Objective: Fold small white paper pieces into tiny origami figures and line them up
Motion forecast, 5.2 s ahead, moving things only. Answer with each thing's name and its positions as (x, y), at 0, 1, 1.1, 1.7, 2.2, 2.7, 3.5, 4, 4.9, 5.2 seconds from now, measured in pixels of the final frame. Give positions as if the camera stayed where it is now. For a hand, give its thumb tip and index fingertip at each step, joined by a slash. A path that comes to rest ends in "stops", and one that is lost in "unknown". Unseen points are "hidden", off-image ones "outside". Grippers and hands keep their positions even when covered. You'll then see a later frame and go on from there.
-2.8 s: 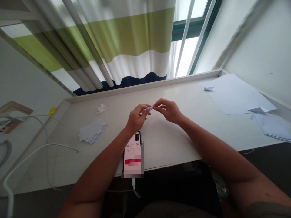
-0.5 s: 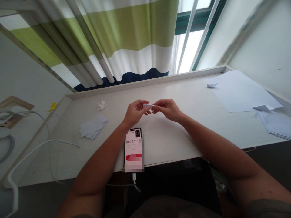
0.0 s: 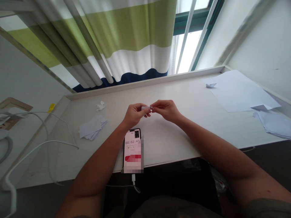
small folded white paper: (147, 108) (148, 109) (148, 109) (150, 101) (149, 101) (150, 103) stops
left hand: (153, 108)/(151, 110) (152, 106)/(151, 110) (152, 107)/(151, 111) (147, 104)/(144, 103) (147, 103)/(143, 101) (147, 104)/(146, 103) (148, 104)/(144, 100) (150, 104)/(146, 101) (150, 106)/(149, 106) (152, 108)/(149, 104)
right hand: (149, 109)/(150, 109) (150, 110)/(150, 108) (150, 111)/(150, 110) (154, 102)/(155, 104) (153, 103)/(154, 104) (151, 105)/(149, 103) (153, 103)/(153, 103) stops

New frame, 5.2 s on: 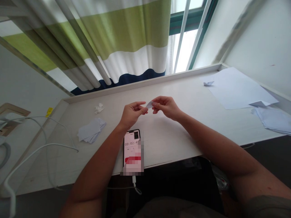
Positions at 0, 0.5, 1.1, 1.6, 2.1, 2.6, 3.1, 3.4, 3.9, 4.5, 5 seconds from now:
left hand: (151, 109)/(147, 105) (149, 110)/(146, 111) (150, 111)/(148, 108) (152, 109)/(147, 103) (154, 109)/(151, 102) (151, 108)/(151, 104) (147, 107)/(151, 106) (148, 104)/(149, 104) (152, 108)/(144, 101) (153, 108)/(149, 108) (152, 107)/(150, 108)
right hand: (152, 104)/(151, 104) (151, 104)/(152, 107) (150, 102)/(153, 106) (149, 107)/(151, 107) (149, 107)/(150, 106) (149, 106)/(149, 107) (149, 108)/(148, 108) (150, 107)/(148, 109) (149, 107)/(150, 103) (149, 108)/(145, 103) (149, 107)/(146, 103)

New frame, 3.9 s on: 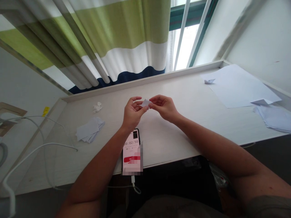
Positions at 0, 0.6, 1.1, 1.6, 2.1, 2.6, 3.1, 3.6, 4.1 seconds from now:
left hand: (151, 107)/(143, 99) (151, 107)/(148, 107) (151, 106)/(149, 106) (150, 104)/(148, 106) (148, 104)/(146, 106) (153, 107)/(151, 107) (151, 106)/(148, 104) (150, 105)/(146, 105) (150, 107)/(144, 105)
right hand: (147, 106)/(149, 102) (148, 107)/(143, 101) (148, 106)/(145, 102) (148, 106)/(146, 101) (147, 111)/(145, 108) (148, 104)/(152, 108) (148, 104)/(152, 107) stops

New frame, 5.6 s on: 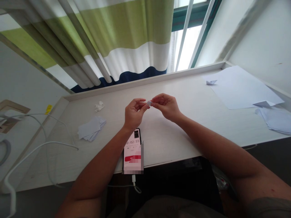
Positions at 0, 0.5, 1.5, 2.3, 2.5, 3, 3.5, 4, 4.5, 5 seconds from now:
left hand: (152, 105)/(145, 101) (150, 105)/(147, 105) (153, 109)/(150, 107) (150, 106)/(146, 105) (151, 106)/(147, 105) (152, 108)/(147, 108) (152, 106)/(149, 103) (154, 106)/(152, 106) (153, 106)/(151, 106) (154, 106)/(153, 108)
right hand: (150, 105)/(152, 102) (149, 104)/(152, 100) (150, 104)/(151, 101) (150, 105)/(152, 105) (150, 104)/(152, 104) (151, 104)/(153, 103) (149, 107)/(153, 105) (150, 105)/(151, 105) (149, 105)/(150, 106) (149, 106)/(153, 110)

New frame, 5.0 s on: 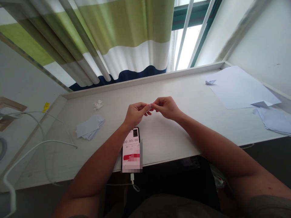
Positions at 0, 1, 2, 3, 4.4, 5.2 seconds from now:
left hand: (153, 105)/(152, 107) (152, 104)/(151, 106) (157, 109)/(154, 114) (153, 107)/(152, 105) stops
right hand: (148, 105)/(153, 109) (149, 102)/(154, 107) (148, 106)/(150, 109) (149, 106)/(149, 105) (149, 106)/(145, 104) (152, 107)/(150, 105)

